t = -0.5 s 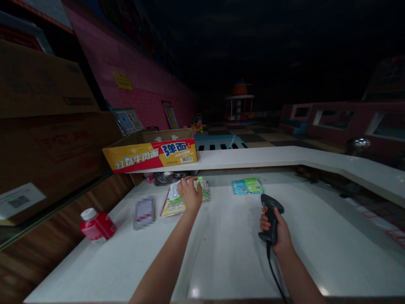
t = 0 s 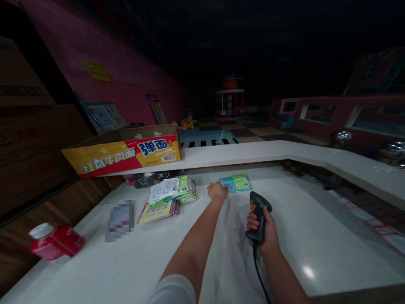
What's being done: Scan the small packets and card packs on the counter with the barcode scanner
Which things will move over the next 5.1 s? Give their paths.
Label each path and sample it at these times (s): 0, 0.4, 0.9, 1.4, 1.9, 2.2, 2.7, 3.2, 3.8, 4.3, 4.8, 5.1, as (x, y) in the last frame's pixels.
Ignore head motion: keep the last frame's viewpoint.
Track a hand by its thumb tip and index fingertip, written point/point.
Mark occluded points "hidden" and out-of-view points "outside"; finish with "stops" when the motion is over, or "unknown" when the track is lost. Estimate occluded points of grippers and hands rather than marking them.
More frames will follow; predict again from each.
black barcode scanner: (258, 215) (258, 214) (255, 217) (245, 230) (247, 228) (248, 216) (253, 219) (254, 219) (254, 219) (256, 216) (257, 212) (256, 212)
blue packet: (227, 184) (226, 184) (216, 196) (212, 195) (213, 195) (213, 195) (216, 197) (191, 194) (163, 191) stops
left hand: (227, 187)/(220, 188) (227, 187)/(221, 186) (212, 200)/(207, 203) (209, 199)/(206, 202) (210, 200)/(206, 202) (210, 200)/(206, 202) (211, 203)/(208, 206) unknown
right hand: (261, 206)/(254, 207) (262, 206)/(254, 208) (257, 207)/(250, 210) (238, 220)/(238, 225) (239, 219)/(240, 224) (241, 209)/(241, 211) (248, 212)/(244, 213) (250, 212)/(245, 213) (250, 212)/(245, 213) (254, 208)/(248, 210) (257, 203)/(250, 205) (257, 202)/(250, 205)

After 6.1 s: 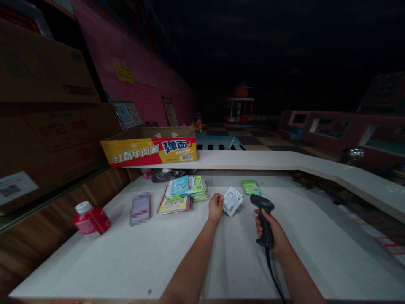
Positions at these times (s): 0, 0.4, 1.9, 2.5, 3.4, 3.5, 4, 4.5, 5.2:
black barcode scanner: (265, 219) (267, 231) (267, 217) (266, 216) (268, 216) (270, 216) (282, 216) (279, 215) (258, 228)
white packet: (232, 201) (233, 201) (221, 192) (191, 181) stops
green packet: (251, 187) (251, 187) (251, 187) (251, 187) (251, 187) (251, 187) (251, 183) (241, 189) (224, 198)
left hand: (222, 198)/(224, 200) (223, 198)/(225, 200) (218, 196)/(217, 192) (190, 183)/(190, 180) (208, 184)/(209, 180) (223, 188)/(224, 183) (255, 187)/(245, 184) (237, 191)/(236, 191) (218, 203)/(218, 203)
right hand: (260, 208)/(256, 211) (258, 233)/(259, 232) (267, 209)/(261, 210) (266, 209)/(261, 210) (270, 209)/(264, 210) (273, 208)/(266, 209) (287, 210)/(278, 210) (284, 209)/(274, 209) (253, 215)/(249, 223)

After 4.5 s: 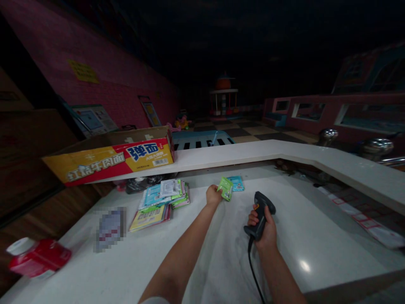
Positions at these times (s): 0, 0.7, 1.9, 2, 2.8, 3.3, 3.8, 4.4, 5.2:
black barcode scanner: (261, 214) (239, 232) (251, 212) (253, 213) (254, 213) (258, 209) (259, 207) (256, 209) (246, 231)
green packet: (225, 188) (205, 203) (205, 204) (200, 202) (159, 192) (153, 193) stops
blue packet: (236, 183) (236, 183) (236, 183) (236, 183) (236, 183) (236, 183) (235, 182) (214, 196) (211, 194)
left hand: (221, 191)/(220, 192) (200, 209)/(200, 209) (200, 211)/(201, 210) (192, 208)/(193, 207) (149, 199)/(145, 195) (219, 192)/(219, 187) (237, 187)/(226, 184) (211, 204)/(209, 206) (207, 204)/(207, 206)
right hand: (264, 206)/(257, 207) (232, 220)/(230, 228) (251, 205)/(246, 208) (251, 205)/(246, 208) (253, 206)/(247, 208) (259, 202)/(252, 205) (262, 199)/(255, 201) (257, 200)/(252, 203) (237, 224)/(239, 230)

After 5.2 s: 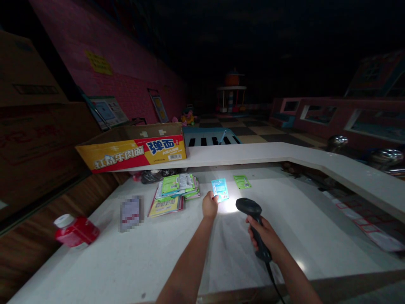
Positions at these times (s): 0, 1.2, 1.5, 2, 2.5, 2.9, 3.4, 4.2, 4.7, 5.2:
black barcode scanner: (254, 223) (252, 208) (253, 207) (253, 207) (253, 207) (255, 206) (267, 203) (265, 203) (260, 208) (250, 223)
blue packet: (220, 189) (207, 186) (178, 178) (181, 184) (180, 181) (180, 179) (182, 183) stops
green packet: (242, 182) (242, 182) (242, 182) (242, 182) (242, 182) (242, 182) (242, 182) (236, 184) (224, 196) (219, 191)
left hand: (216, 197)/(216, 199) (201, 194)/(203, 193) (174, 183)/(175, 184) (174, 187)/(172, 183) (187, 188)/(184, 183) (192, 187)/(188, 180) (233, 189)/(232, 185) (231, 189)/(228, 189) (218, 198)/(218, 195) (212, 196)/(212, 196)
right hand: (247, 217)/(248, 222) (248, 204)/(245, 203) (249, 204)/(245, 202) (249, 203)/(246, 202) (250, 202)/(246, 202) (252, 201)/(247, 201) (267, 198)/(261, 196) (266, 197)/(260, 197) (257, 202)/(253, 202) (241, 217)/(244, 222)

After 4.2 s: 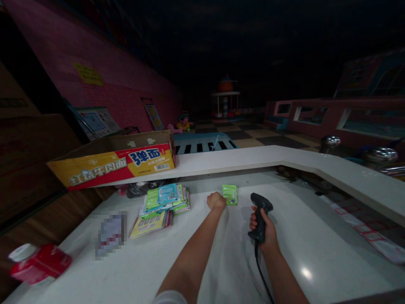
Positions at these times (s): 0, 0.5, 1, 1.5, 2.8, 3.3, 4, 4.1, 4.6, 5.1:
black barcode scanner: (259, 215) (254, 223) (242, 243) (242, 242) (247, 227) (247, 226) (250, 228) stops
green packet: (230, 194) (216, 208) (211, 203) (210, 203) (153, 195) (155, 198) (158, 200) stops
left hand: (225, 200)/(222, 200) (210, 211)/(210, 208) (204, 210)/(203, 209) (204, 209)/(204, 209) (146, 202)/(145, 201) (146, 206)/(145, 206) (166, 208)/(161, 200) (170, 210)/(164, 200) (172, 210)/(166, 202) (169, 211)/(163, 201)
right hand: (260, 209)/(254, 208) (250, 216)/(247, 215) (232, 236)/(236, 240) (232, 234)/(235, 238) (246, 220)/(242, 220) (246, 220)/(242, 219) (250, 221)/(244, 220) stops

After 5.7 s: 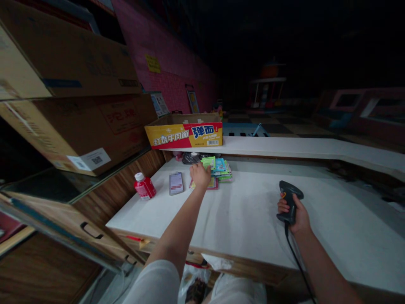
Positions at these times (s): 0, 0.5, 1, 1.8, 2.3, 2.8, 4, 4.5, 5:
black barcode scanner: (290, 201) (289, 200) (288, 198) (278, 206) (290, 199) (301, 203) (314, 191) (301, 194) (296, 198)
green packet: (209, 163) (207, 162) (219, 168) (240, 177) (251, 185) (256, 188) (271, 177) (275, 176) (275, 176)
right hand: (290, 195)/(285, 194) (289, 193)/(284, 194) (289, 192)/(282, 194) (272, 202)/(270, 205) (288, 193)/(281, 195) (304, 193)/(298, 199) (317, 187)/(307, 186) (303, 189)/(293, 189) (294, 192)/(286, 193)

